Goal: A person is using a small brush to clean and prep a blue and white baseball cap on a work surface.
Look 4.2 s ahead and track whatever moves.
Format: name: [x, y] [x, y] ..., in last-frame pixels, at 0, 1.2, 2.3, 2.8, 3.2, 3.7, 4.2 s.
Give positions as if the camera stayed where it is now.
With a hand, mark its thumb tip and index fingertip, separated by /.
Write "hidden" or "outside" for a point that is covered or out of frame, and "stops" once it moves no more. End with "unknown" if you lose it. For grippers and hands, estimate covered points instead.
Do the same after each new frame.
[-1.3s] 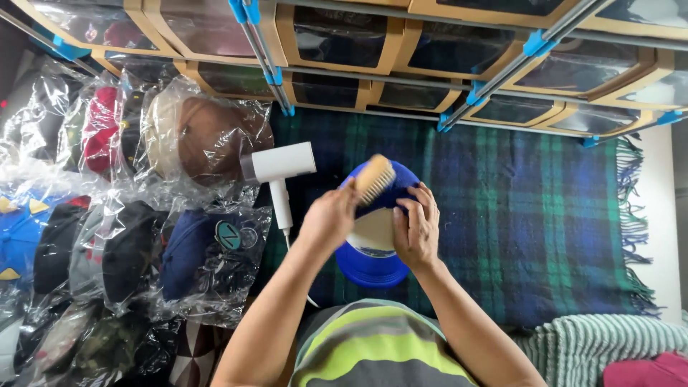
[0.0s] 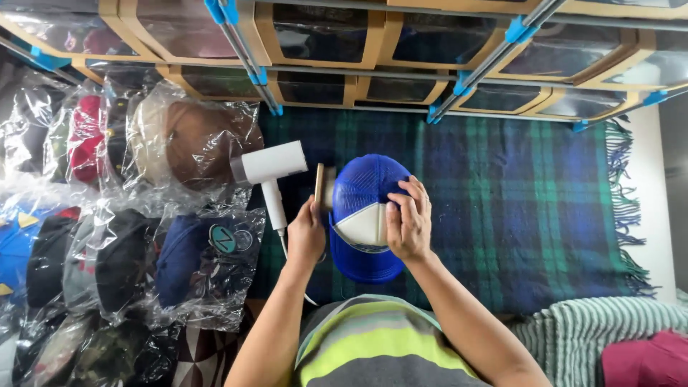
small wooden brush: [320, 193] [392, 168] [333, 158] [311, 206] [313, 218] [379, 188] [310, 201]
left hand: [315, 204]/[314, 197] [382, 172]/[377, 164] [322, 166]/[318, 170] [304, 217]/[301, 211] [312, 236]/[308, 223] [367, 204]/[361, 186] [312, 208]/[305, 208]
right hand: [391, 204]/[389, 198] [390, 211]/[390, 195] [391, 209]/[389, 196] [408, 188]/[408, 169] [408, 190]/[407, 170] [409, 188]/[406, 169] [381, 217]/[387, 195]

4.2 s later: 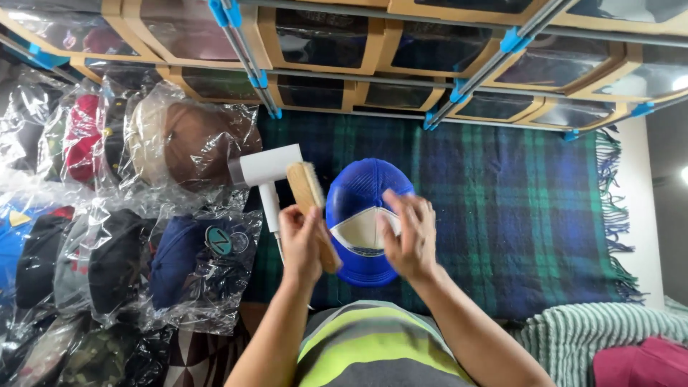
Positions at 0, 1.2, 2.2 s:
small wooden brush: [308, 202] [423, 175] [439, 205]
left hand: [311, 209]/[303, 209] [331, 234]/[320, 217] [335, 242]/[337, 239]
right hand: [379, 218]/[385, 196] [439, 188]/[427, 193] [444, 228]/[455, 219]

